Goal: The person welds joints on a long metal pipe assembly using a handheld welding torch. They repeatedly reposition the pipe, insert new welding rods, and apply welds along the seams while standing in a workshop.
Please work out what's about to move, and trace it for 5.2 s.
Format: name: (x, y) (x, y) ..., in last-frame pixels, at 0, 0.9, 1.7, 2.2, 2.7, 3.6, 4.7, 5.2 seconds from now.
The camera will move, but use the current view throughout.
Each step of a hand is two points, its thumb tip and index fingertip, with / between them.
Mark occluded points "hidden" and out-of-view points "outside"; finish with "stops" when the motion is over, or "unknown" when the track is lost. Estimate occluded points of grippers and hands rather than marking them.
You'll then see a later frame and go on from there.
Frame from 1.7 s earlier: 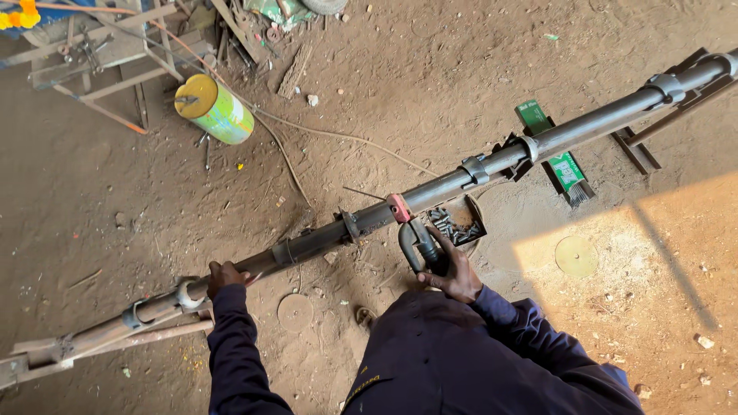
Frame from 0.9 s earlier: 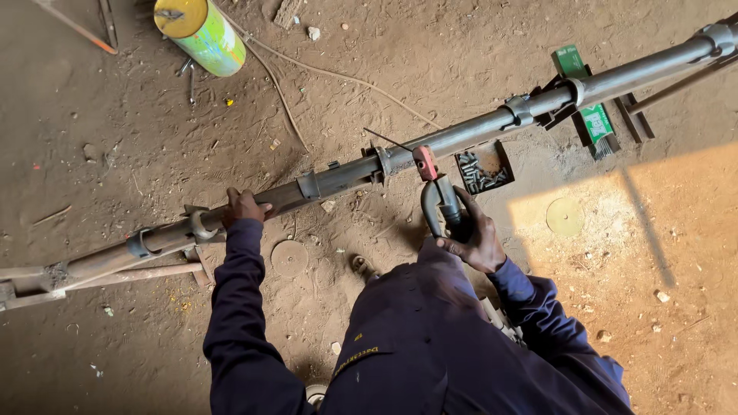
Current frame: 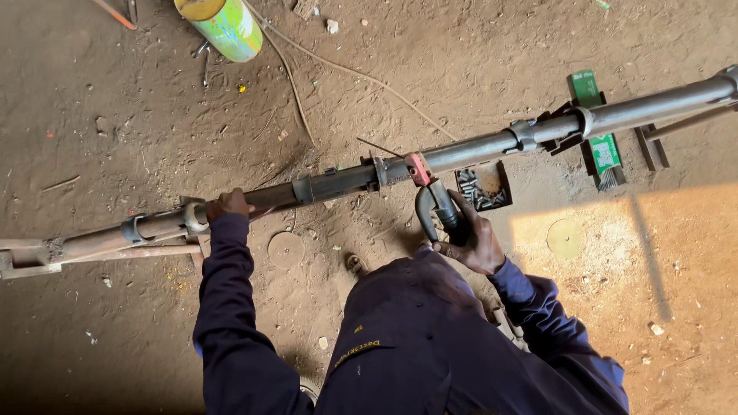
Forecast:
welding electrode holder with red tip: (436, 201) (460, 201) (466, 201) (456, 201) (453, 203) (414, 206) (397, 204) (401, 204)
left hand: (251, 206)/(238, 198) (277, 71)/(272, 68) (247, 76)/(243, 78) (185, 179)/(165, 154) (269, 209)/(253, 196) (276, 209)/(247, 203) (265, 209)/(245, 198) (275, 210)/(247, 201)
right hand: (434, 248)/(456, 191) (445, 242)/(477, 196) (450, 242)/(481, 198) (446, 241)/(475, 193) (446, 251)/(473, 197) (428, 255)/(431, 192) (408, 247)/(411, 187) (411, 249)/(415, 189)

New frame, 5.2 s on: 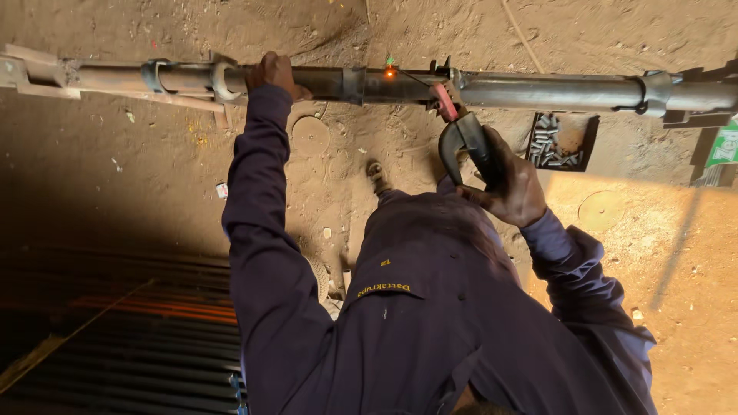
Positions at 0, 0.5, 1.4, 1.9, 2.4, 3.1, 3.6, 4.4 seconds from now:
left hand: (312, 94)/(283, 74) (311, 91)/(280, 76) (306, 88)/(286, 68) (284, 62)/(282, 64) (312, 80)/(300, 57) (372, 71)/(408, 64) (368, 75)/(406, 63) (374, 73)/(414, 65)
right hand: (457, 193)/(490, 125) (453, 193)/(483, 125) (450, 191)/(482, 122) (448, 192)/(479, 122) (450, 190)/(479, 122) (449, 185)/(479, 118) stops

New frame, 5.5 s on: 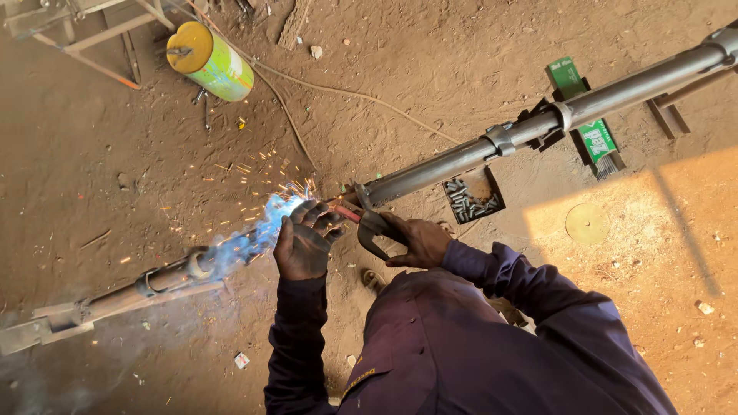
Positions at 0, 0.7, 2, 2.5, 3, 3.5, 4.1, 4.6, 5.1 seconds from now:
welding electrode holder with red tip: (374, 227) (374, 226) (411, 250) (398, 278) (405, 274) (397, 278) (352, 295) (272, 328) (251, 332)
long steel pipe with collars: (387, 187) (387, 187) (398, 185) (404, 179) (393, 182) (388, 181) (402, 173) (361, 193) (327, 214)
left hand: (283, 220)/(312, 203) (281, 218)/(310, 201) (256, 253)/(230, 240) (311, 240)/(295, 207) (324, 227)/(301, 192) (271, 255)/(246, 234) (216, 262)/(199, 243) (225, 266)/(213, 234) (218, 273)/(214, 240)
right hand: (389, 264)/(383, 209) (388, 264)/(385, 208) (405, 294)/(425, 244) (386, 319)/(414, 273) (400, 312)/(421, 267) (399, 316)/(411, 267) (354, 334)/(368, 286) (264, 366)/(287, 323) (242, 371)/(265, 328)

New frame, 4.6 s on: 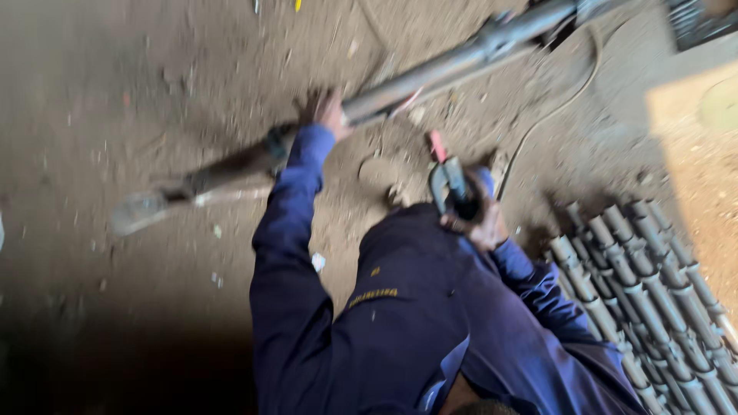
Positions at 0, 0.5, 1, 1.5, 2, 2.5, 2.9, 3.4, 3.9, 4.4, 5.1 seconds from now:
welding electrode holder with red tip: (449, 179) (421, 184) (413, 183) (405, 180) (400, 181) (399, 182) (398, 182) (397, 180) (394, 181) (391, 178) (391, 175)
long steel pipe with collars: (507, 37) (456, 69) (423, 76) (417, 75) (414, 78) (413, 79) (414, 80) (414, 79) (462, 54) (464, 49) (466, 44)
left hand: (351, 129)/(336, 87) (348, 134)/(340, 93) (347, 141)/(335, 93) (335, 133)/(332, 86) (334, 132)/(330, 82) (333, 134)/(330, 84) (335, 134)/(329, 85) (336, 135)/(330, 84) (334, 131)/(328, 75) stops
right hand: (443, 220)/(466, 173) (416, 226)/(436, 180) (406, 224)/(429, 179) (399, 221)/(423, 174) (395, 223)/(418, 176) (393, 223)/(417, 176) (393, 222)/(416, 175) (390, 219)/(413, 173) (387, 217)/(412, 172) (384, 214)/(407, 169) (381, 213)/(407, 167)

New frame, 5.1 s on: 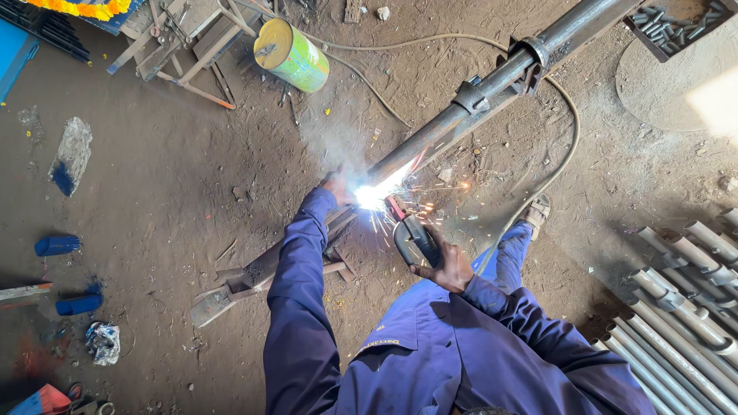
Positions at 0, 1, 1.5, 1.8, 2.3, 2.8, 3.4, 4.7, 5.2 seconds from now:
welding electrode holder with red tip: (413, 234) (476, 207) (448, 156) (421, 125) (409, 127) (410, 133) (408, 136) (412, 136) (433, 185)
long steel pipe with collars: (461, 110) (455, 125) (474, 110) (484, 111) (500, 113) (518, 100) (520, 95) (489, 125) (479, 114)
left hand: (363, 202)/(346, 164) (379, 199)/(369, 174) (339, 241)/(316, 207) (336, 238)/(314, 213) (332, 243)/(312, 222) (331, 243)/(310, 222) (329, 240)/(310, 220) (334, 234)/(317, 217) (354, 229)/(335, 203)
right hand: (411, 271)/(427, 224) (477, 258)/(496, 203) (470, 198)/(464, 142) (455, 145)/(428, 110) (437, 125)/(404, 110) (441, 127)/(415, 121) (439, 133)/(409, 126) (444, 142)/(417, 123) (461, 215)/(453, 175)

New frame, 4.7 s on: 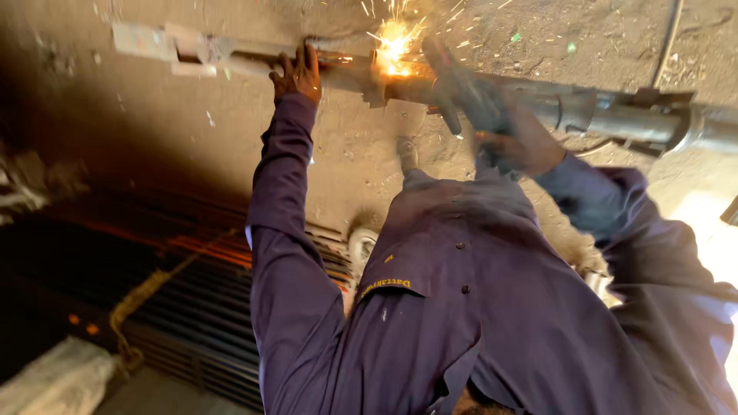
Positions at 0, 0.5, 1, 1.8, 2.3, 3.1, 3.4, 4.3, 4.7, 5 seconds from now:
welding electrode holder with red tip: (464, 92) (436, 151) (413, 157) (409, 155) (409, 153) (408, 153) (409, 153) (436, 162) (473, 208) (491, 222)
long steel pipe with collars: (548, 108) (557, 89) (554, 82) (530, 81) (531, 79) (528, 80) (528, 79) (538, 73) (528, 64) (524, 50)
left hand: (313, 78)/(307, 42) (339, 86)/(337, 40) (341, 69)/(346, 27) (338, 80)/(343, 30) (333, 63)/(343, 30) (334, 59)/(342, 31) (335, 62)/(343, 35) (343, 72)/(345, 22) (346, 71)/(346, 30) (332, 65)/(330, 11)
right hand: (482, 136)/(484, 79) (431, 197)/(460, 161) (407, 193)/(432, 163) (401, 190)/(427, 162) (402, 190)/(426, 160) (398, 188)/(405, 162) (402, 189)/(426, 161) (421, 193)/(453, 169) (447, 232)/(481, 214) (453, 238)/(500, 230)

